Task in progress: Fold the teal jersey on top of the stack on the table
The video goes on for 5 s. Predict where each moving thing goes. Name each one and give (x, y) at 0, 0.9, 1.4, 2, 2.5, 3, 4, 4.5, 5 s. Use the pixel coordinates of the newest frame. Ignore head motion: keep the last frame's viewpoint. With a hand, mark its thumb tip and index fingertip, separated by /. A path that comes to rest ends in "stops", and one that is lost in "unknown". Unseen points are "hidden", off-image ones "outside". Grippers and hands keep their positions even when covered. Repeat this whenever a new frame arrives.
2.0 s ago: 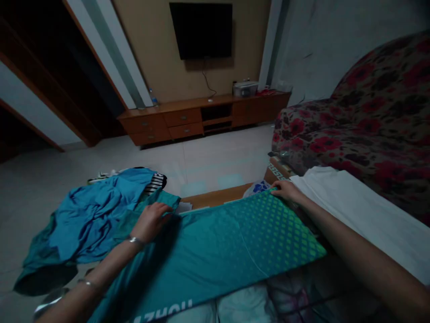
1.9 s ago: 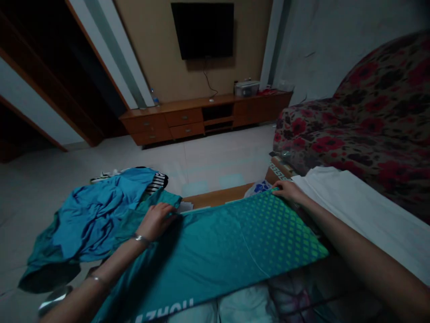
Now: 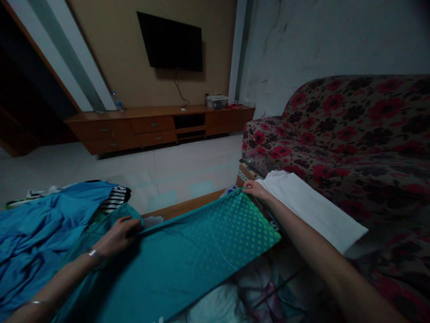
teal jersey with green dots: (168, 260) (166, 254) (167, 250) (167, 250) (179, 256) (189, 298) (197, 289) (197, 295) (203, 286)
left hand: (136, 233)/(138, 234) (169, 235)/(167, 220) (175, 274)/(176, 249) outside outside outside (46, 284)/(55, 290) outside outside
right hand: (243, 191)/(243, 190) (234, 198)/(234, 190) (220, 233)/(218, 219) (280, 245)/(273, 244) (283, 245)/(279, 249) (302, 264)/(294, 271) (144, 251)/(142, 249) (105, 282)/(109, 274) (106, 245)/(103, 241)

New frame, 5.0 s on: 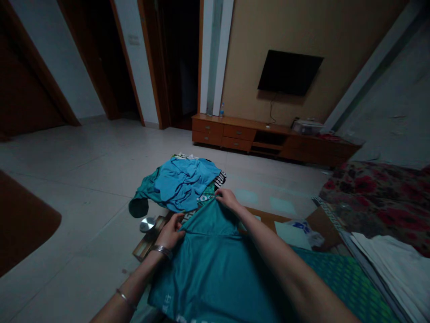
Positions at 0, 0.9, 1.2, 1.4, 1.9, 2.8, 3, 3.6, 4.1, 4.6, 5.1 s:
teal jersey with green dots: (259, 280) (254, 279) (260, 285) (265, 288) (259, 276) (260, 279) (263, 279) (284, 293) (283, 295) (281, 290) (283, 292)
left hand: (183, 232)/(185, 217) (175, 252)/(173, 242) (166, 252)/(163, 241) (165, 253)/(165, 244) (196, 211)/(190, 208) (214, 268)/(221, 242) (213, 268)/(221, 242) (210, 269)/(217, 249) (183, 268)/(189, 256) (185, 236)/(176, 224) (181, 247)/(179, 228)
right hand: (218, 199)/(216, 195) (213, 195)/(212, 192) (222, 190)/(221, 189) (241, 205)/(239, 208) (229, 218)/(238, 214) (218, 205)/(221, 198) (220, 194)/(223, 196) (229, 257)/(214, 247) (250, 266)/(244, 263) (236, 250)/(236, 232) (251, 243)/(249, 228)

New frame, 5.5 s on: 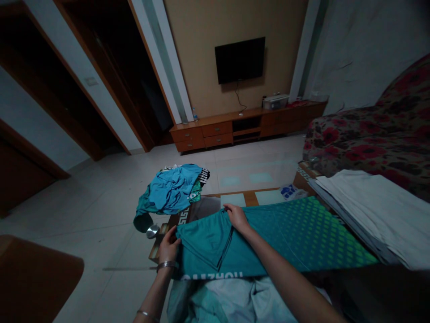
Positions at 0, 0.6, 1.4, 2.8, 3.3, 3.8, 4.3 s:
teal jersey with green dots: (263, 240) (260, 237) (254, 238) (244, 238) (244, 238) (243, 246) (234, 239)
left hand: (180, 238)/(176, 226) (179, 237)/(176, 227) (170, 227)/(171, 224) (191, 234)/(191, 221) (153, 246)/(150, 250) (156, 266)/(153, 265) (249, 215)/(252, 209)
right hand: (228, 211)/(222, 206) (223, 208)/(219, 203) (231, 213)/(224, 206) (216, 224)/(214, 213) (291, 217)/(289, 207) (313, 217)/(312, 209) (332, 234)/(341, 228)

